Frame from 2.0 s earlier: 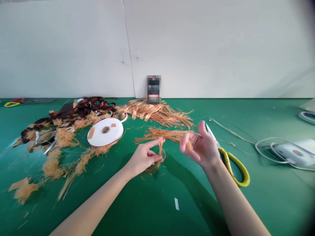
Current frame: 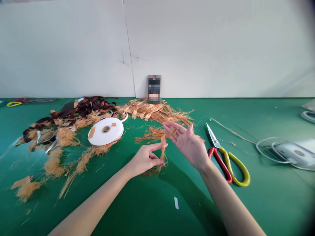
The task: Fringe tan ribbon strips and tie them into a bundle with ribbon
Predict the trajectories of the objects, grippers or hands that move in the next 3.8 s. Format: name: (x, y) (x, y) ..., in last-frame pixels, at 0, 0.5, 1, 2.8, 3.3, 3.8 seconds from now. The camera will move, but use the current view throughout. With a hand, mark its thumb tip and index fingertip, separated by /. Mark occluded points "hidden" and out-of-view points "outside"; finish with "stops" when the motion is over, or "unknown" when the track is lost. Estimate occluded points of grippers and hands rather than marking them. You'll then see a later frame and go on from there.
fringed tan ribbon strip: (161, 159) (160, 159) (157, 158) stops
wad of tan thread: (174, 132) hidden hidden (177, 151) (176, 135) (176, 129)
left hand: (164, 161)/(167, 142) (163, 159)/(165, 139) (160, 154)/(160, 134) (158, 153)/(158, 132) (159, 156)/(161, 136) (159, 156)/(162, 136)
right hand: (190, 123)/(170, 123) (179, 128)/(175, 122) (177, 127)/(168, 129) (195, 124)/(168, 153) (204, 121)/(171, 128) (198, 121)/(171, 121)

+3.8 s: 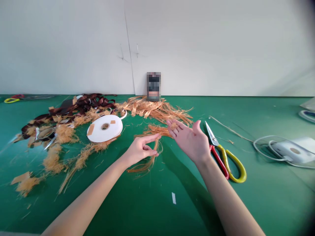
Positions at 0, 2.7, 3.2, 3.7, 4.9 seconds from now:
fringed tan ribbon strip: (154, 155) (150, 155) (151, 157) (154, 159) (146, 153)
wad of tan thread: (174, 127) hidden (186, 138) (171, 126) (172, 132)
left hand: (157, 153)/(160, 134) (156, 149)/(156, 130) (157, 151)/(160, 133) (158, 157)/(163, 137) (152, 144)/(152, 124)

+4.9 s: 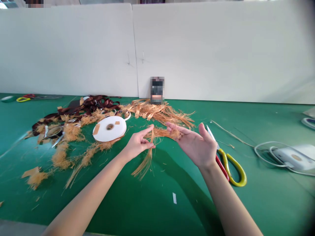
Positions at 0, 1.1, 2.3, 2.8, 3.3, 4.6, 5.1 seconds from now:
red and yellow scissors: (220, 153) (220, 153) (218, 151) (217, 163) (217, 182) (181, 162) (209, 152)
fringed tan ribbon strip: (149, 153) (128, 145) stops
wad of tan thread: (175, 134) (180, 169) (156, 171) (167, 176) (171, 172) hidden hidden
left hand: (155, 145)/(155, 126) (164, 160)/(165, 151) (153, 174)/(158, 164) (166, 187)/(172, 183) (168, 183)/(174, 184) (171, 190)/(172, 194) (109, 140)/(117, 136)
right hand: (201, 121)/(173, 126) (187, 162)/(178, 158) (217, 160)/(227, 158) unknown

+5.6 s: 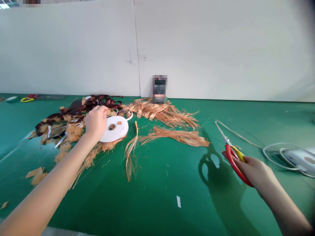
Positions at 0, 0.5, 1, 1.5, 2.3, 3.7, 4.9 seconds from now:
fringed tan ribbon strip: (131, 147) (132, 148) (148, 149) (160, 160) (221, 230) (182, 179) (185, 144)
left hand: (105, 112)/(108, 112) (139, 129)/(137, 126) (163, 137)/(160, 136) (165, 158)/(158, 159) (152, 154)/(152, 159) (179, 145)/(176, 156) (157, 143)/(154, 146)
right hand: (228, 155)/(234, 166) (221, 150)/(230, 164) (188, 137)/(188, 134) (174, 142)/(173, 146) (222, 181)/(222, 187) (189, 149)/(190, 149) (201, 141)/(200, 144)

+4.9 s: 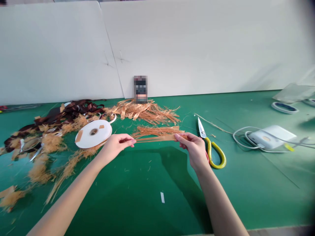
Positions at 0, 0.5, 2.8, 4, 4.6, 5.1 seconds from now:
red and yellow scissors: (206, 140) (206, 140) (179, 171) (178, 168) (179, 169) (184, 167)
fringed tan ribbon strip: (155, 138) (154, 146) (135, 146) (135, 147) (135, 148) (128, 148)
left hand: (137, 141)/(135, 145) (117, 138)/(117, 138) (154, 156)/(154, 145) (153, 156)/(155, 147) (153, 158)/(156, 147) (151, 155)/(152, 157)
right hand: (175, 134)/(177, 137) (174, 142)/(178, 143) (185, 174)/(179, 189) (175, 163)/(184, 185) (173, 164)/(181, 181) (177, 169)/(191, 182)

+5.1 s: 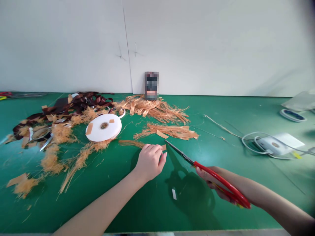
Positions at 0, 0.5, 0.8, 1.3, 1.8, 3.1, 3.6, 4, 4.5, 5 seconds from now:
red and yellow scissors: (201, 168) (212, 157) (215, 156) (220, 154) stops
fringed tan ribbon strip: (143, 145) (141, 144) (141, 144) (147, 148) (163, 140) hidden hidden hidden hidden hidden
bundle of fringed tan strips: (167, 131) (167, 131) (167, 131) (167, 131) (165, 130) (160, 136) (161, 136) (162, 135) (164, 135) (161, 135)
left hand: (164, 153)/(164, 155) (163, 144)/(167, 141) (163, 144)/(165, 142) (126, 125)/(130, 125) (150, 134)/(151, 134) (153, 136)/(151, 127) (161, 149)/(164, 144) (165, 152)/(169, 143) (169, 151)/(168, 136) (171, 148)/(170, 135)
right hand: (193, 169)/(206, 183) (219, 166)/(221, 159) (210, 155)/(207, 148) (162, 154)/(162, 154) (183, 132)/(180, 136) (176, 140)/(175, 131) (178, 142)/(177, 135) (185, 141)/(180, 133) (188, 139)/(182, 135) (179, 135)/(175, 126)

